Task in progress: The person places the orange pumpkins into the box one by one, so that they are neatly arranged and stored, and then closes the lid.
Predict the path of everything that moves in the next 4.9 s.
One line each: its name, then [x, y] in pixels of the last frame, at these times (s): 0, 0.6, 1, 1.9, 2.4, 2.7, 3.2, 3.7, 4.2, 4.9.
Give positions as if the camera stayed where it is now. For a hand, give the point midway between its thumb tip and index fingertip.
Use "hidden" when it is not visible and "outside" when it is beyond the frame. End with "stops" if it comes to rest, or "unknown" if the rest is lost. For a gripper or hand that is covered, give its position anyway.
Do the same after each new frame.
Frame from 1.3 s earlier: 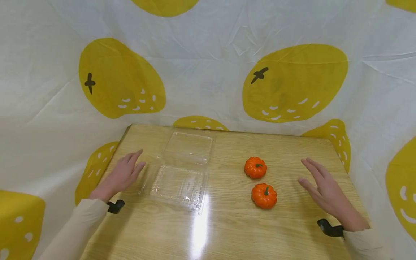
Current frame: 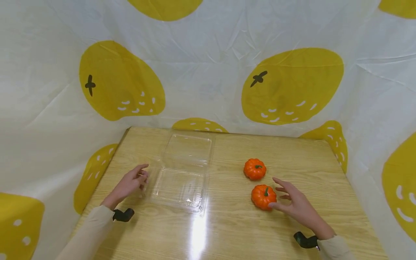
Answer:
clear plastic clamshell box: [183, 174] [185, 174] [187, 174] [191, 174] [193, 174] [195, 174] [198, 175] [203, 175] [207, 175] [210, 175]
small orange pumpkin: [264, 197] [264, 197] [263, 197] [264, 197] [268, 194] [271, 189] [270, 184] [263, 179] [251, 174] [235, 173]
left hand: [151, 171] [155, 175] [157, 177] [163, 181] [166, 182] [167, 182] [171, 182] [176, 182] [180, 181] [184, 182]
right hand: [275, 192] [271, 194] [270, 197] [270, 199] [275, 195] [277, 191] [276, 186] [271, 181] [260, 176] [243, 176]

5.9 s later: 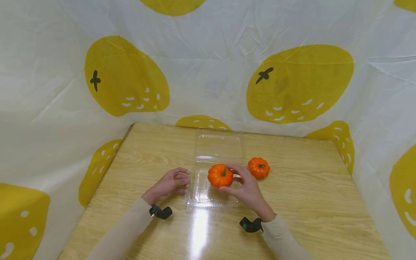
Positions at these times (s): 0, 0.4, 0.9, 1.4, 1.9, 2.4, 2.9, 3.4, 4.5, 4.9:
small orange pumpkin: [220, 176] [216, 178] [214, 180] [212, 182] [212, 184] stops
right hand: [226, 179] [221, 180] [219, 182] [217, 184] [216, 185] [218, 185] [223, 182] [237, 175] [267, 166] [270, 167]

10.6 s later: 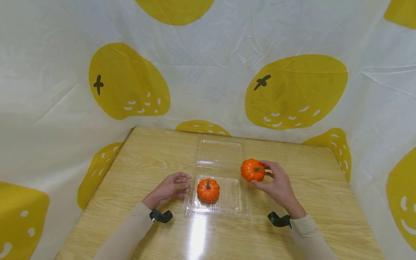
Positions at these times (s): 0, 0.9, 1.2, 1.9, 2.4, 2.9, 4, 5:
small orange pumpkin: [253, 170] [242, 178] [239, 182] [233, 185] [231, 187] [231, 189] [231, 194] [231, 194]
right hand: [260, 173] [249, 181] [246, 184] [240, 187] [237, 189] [235, 191] [238, 190] [242, 185]

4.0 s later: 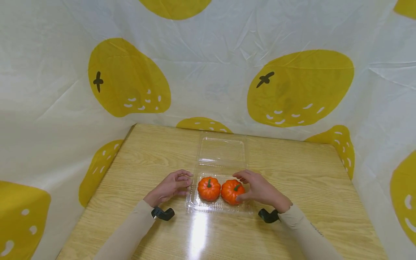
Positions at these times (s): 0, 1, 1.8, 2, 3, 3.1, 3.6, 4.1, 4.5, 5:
right hand: [240, 189] [244, 184] [253, 166] [256, 163] [260, 154] [260, 153] [259, 151] [255, 151] [253, 153] [252, 153]

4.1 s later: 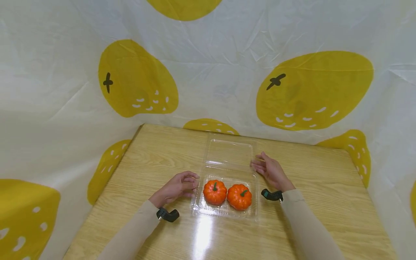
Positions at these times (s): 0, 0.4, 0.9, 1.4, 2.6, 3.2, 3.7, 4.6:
right hand: [264, 155] [261, 156] [260, 157] [262, 153] [268, 144] [271, 139] [273, 141] [272, 153]

